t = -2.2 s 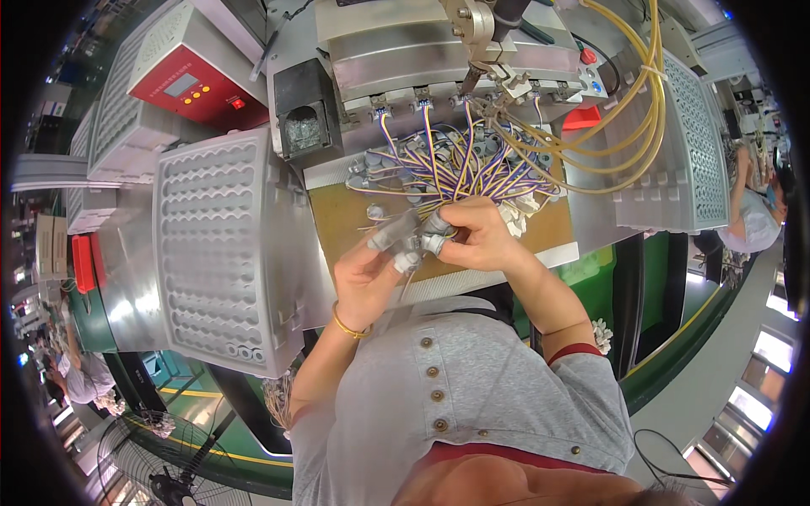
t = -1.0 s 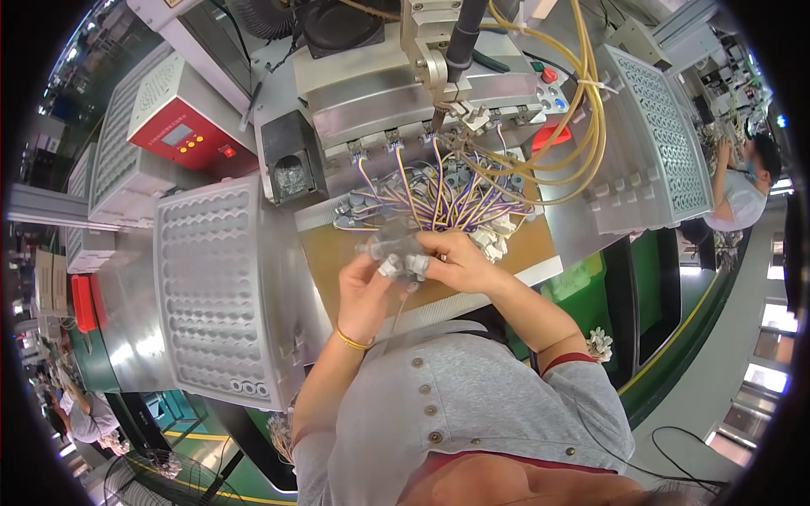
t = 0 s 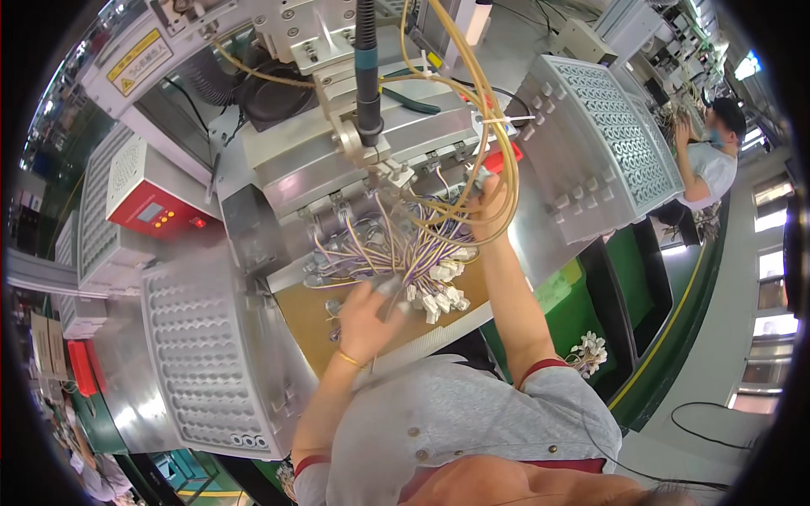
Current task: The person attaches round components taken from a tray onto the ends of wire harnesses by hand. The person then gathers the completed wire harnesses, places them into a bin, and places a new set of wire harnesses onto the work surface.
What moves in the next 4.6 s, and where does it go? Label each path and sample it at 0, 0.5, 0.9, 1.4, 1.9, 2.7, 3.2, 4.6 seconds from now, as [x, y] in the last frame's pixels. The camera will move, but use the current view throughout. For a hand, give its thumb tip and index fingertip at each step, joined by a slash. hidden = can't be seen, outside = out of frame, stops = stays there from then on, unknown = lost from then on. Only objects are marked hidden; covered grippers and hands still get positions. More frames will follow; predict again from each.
purple and yellow wire harness: hidden hidden hidden hidden [342, 307] [329, 310] [323, 314] [337, 323]
round metal component: [235, 440] [235, 440] [235, 440] [235, 440] [235, 440] [236, 440] [236, 440] [317, 332]
left hand: [401, 307]/[390, 275] [302, 299]/[300, 289] [342, 305]/[321, 286] [300, 282]/[295, 283] [322, 319]/[313, 304] [260, 367]/[249, 348] [238, 439]/[226, 439] [316, 329]/[316, 316]
right hand: [486, 176]/[478, 174] [485, 169]/[475, 168] [481, 148]/[473, 155] [375, 317]/[362, 304] [359, 303]/[350, 295] [335, 319]/[338, 310] [332, 318]/[334, 307] [337, 333]/[342, 324]

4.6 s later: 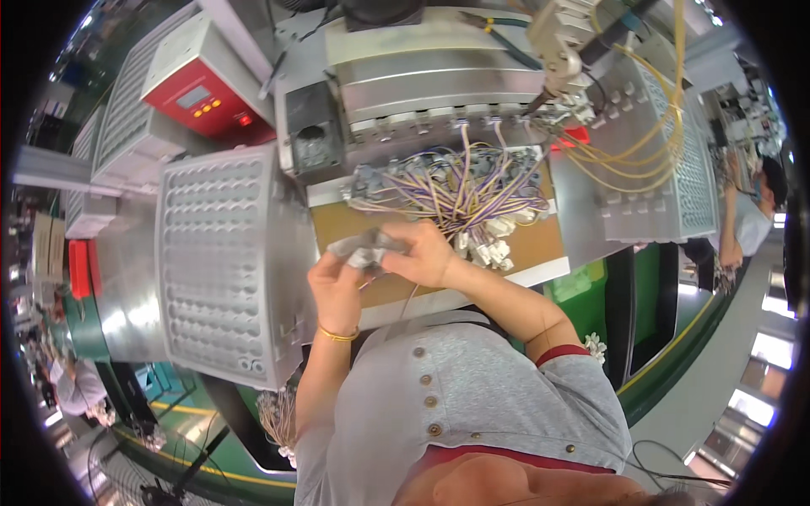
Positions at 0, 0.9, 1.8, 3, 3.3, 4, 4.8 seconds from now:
purple and yellow wire harness: [386, 250] [397, 170] [393, 160] stops
purple and yellow wire harness: hidden hidden [362, 222] [368, 246] [377, 247] [394, 236] [439, 167]
round metal component: [364, 256] [389, 139] stops
round metal component: [244, 364] [244, 364] [244, 364] [339, 261] [350, 259] [372, 241] [430, 137]
left hand: [356, 253]/[359, 239] [391, 244]/[391, 233] [306, 257]/[307, 238] [335, 272]/[327, 245] [351, 271]/[341, 238] [363, 249]/[366, 223] [359, 256]/[358, 237]
right hand: [380, 262]/[387, 253] [398, 148]/[392, 152] [385, 244]/[381, 225] [371, 253]/[368, 249] [373, 255]/[368, 250] [385, 247]/[379, 240] [438, 136]/[433, 140]

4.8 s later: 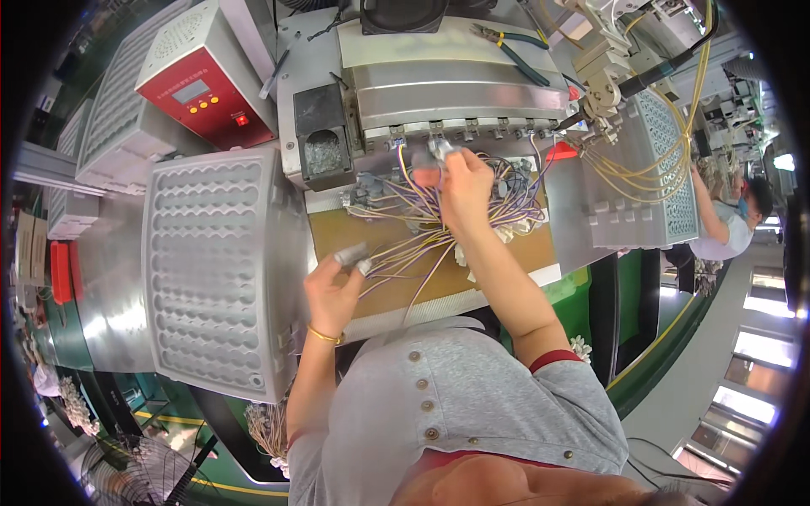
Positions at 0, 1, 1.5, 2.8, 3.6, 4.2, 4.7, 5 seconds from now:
purple and yellow wire harness: [445, 177] [440, 162] stops
purple and yellow wire harness: hidden [390, 257] [389, 252] [418, 260] [474, 178] [472, 169] hidden hidden
round metal component: [257, 378] [249, 382] [246, 383] [398, 263] [482, 151] [471, 138] hidden hidden
left hand: [361, 265]/[360, 245] [357, 274]/[352, 256] [256, 384]/[242, 379] [391, 272]/[384, 247] [432, 277]/[431, 259] [360, 295]/[367, 279] [290, 337]/[261, 316] [259, 358]/[233, 350]
right hand: [444, 146]/[439, 150] [401, 272]/[394, 253] [398, 254]/[391, 249] [409, 268]/[419, 260] [484, 156]/[492, 167] [478, 146]/[476, 152] [411, 267]/[398, 257] [404, 271]/[393, 260]

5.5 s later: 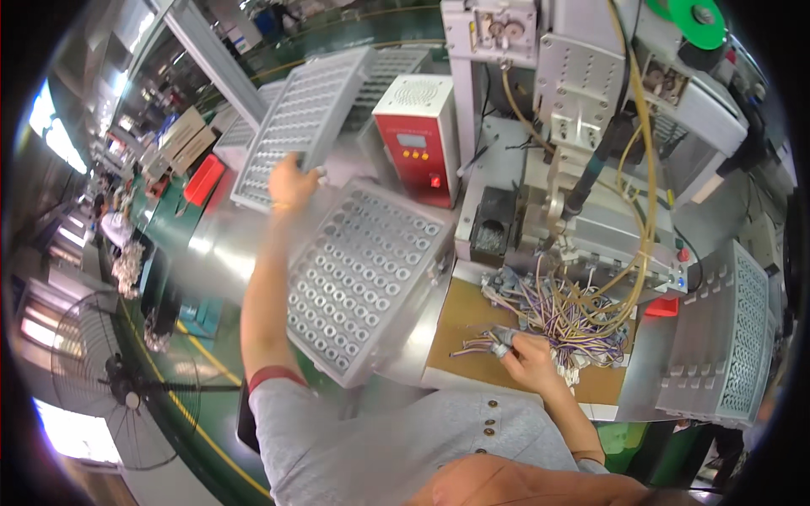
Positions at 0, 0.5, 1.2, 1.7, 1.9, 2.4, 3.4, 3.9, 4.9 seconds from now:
clear plastic component tray: [301, 126] [347, 85] [365, 92] stops
purple and yellow wire harness: [497, 339] [514, 336] [505, 322] [512, 331] [515, 334] [519, 337] [594, 311] [599, 303] hidden
round metal component: hidden hidden hidden [494, 325] [498, 330] [511, 330] hidden hidden hidden
left hand: [320, 170]/[301, 158] [346, 109]/[338, 105] [398, 251]/[402, 234] [487, 332]/[494, 311] [489, 339]/[498, 313] [505, 329]/[514, 314] [507, 350]/[511, 346] [468, 337]/[475, 323] [399, 236]/[400, 222]
right hand: [499, 347]/[503, 343] [513, 345]/[515, 339] [508, 325]/[515, 328] [511, 333]/[514, 334] [511, 335]/[517, 337] [515, 340]/[518, 335] [616, 283]/[612, 289] [612, 296]/[611, 301] [516, 339]/[525, 343]

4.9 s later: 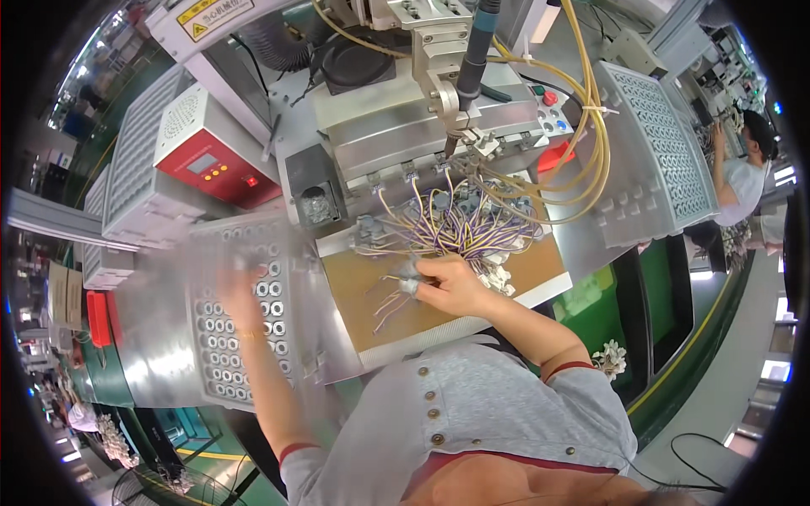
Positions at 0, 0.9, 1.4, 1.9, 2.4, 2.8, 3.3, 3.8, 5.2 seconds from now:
purple and yellow wire harness: [405, 278] [419, 276] [420, 281] [456, 262] [509, 204] [486, 180] [471, 181] stops
purple and yellow wire harness: hidden hidden hidden hidden hidden hidden [389, 289] [410, 280] [409, 282]
round metal component: hidden [398, 290] [396, 281] [442, 266] hidden hidden hidden hidden hidden
left hand: [247, 260]/[241, 245] [399, 305]/[389, 274] [390, 282]/[391, 265] [449, 287]/[448, 252] [372, 285]/[368, 265] [361, 291]/[357, 269] [358, 298]/[360, 281] [223, 239]/[209, 235] [385, 289]/[388, 278]
right hand: [409, 287]/[423, 285] [416, 286]/[430, 282] [411, 286]/[408, 279] [450, 284]/[448, 262] [521, 169]/[519, 166] [522, 160]/[511, 166] [401, 300]/[400, 291] [412, 288]/[428, 287] [411, 298]/[409, 289]

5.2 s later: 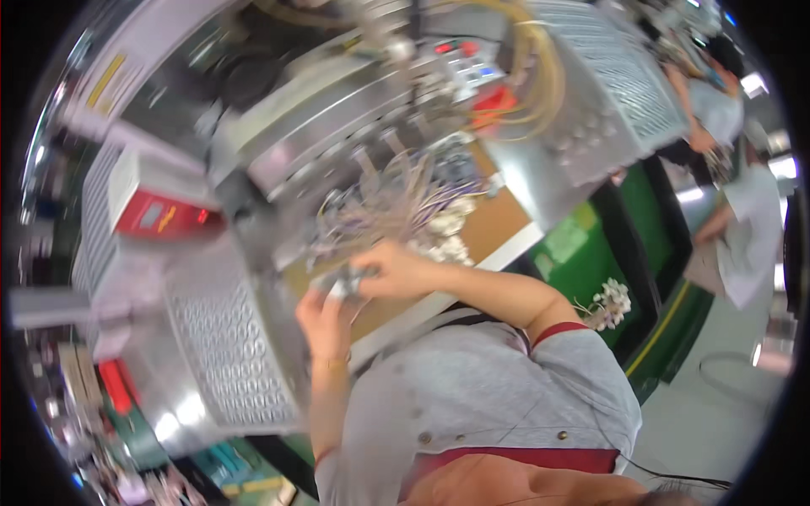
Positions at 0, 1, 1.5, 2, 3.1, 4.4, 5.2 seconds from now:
purple and yellow wire harness: [357, 275] [370, 249] [417, 290] [455, 161] [456, 149] hidden hidden
round metal component: [339, 281] [357, 255] hidden hidden hidden hidden hidden
round metal component: hidden hidden hidden hidden hidden [208, 282] [333, 276]
left hand: [336, 287]/[338, 275] [404, 271]/[392, 249] [408, 257]/[392, 223] [420, 257]/[400, 232] [327, 297]/[321, 281] [217, 284]/[207, 272] [336, 293]/[322, 268]
right hand: [359, 291]/[357, 281] [360, 264]/[366, 259] [422, 309]/[416, 285] [456, 121]/[462, 129] [461, 126]/[473, 131] [357, 260]/[357, 259] [351, 264]/[361, 261]

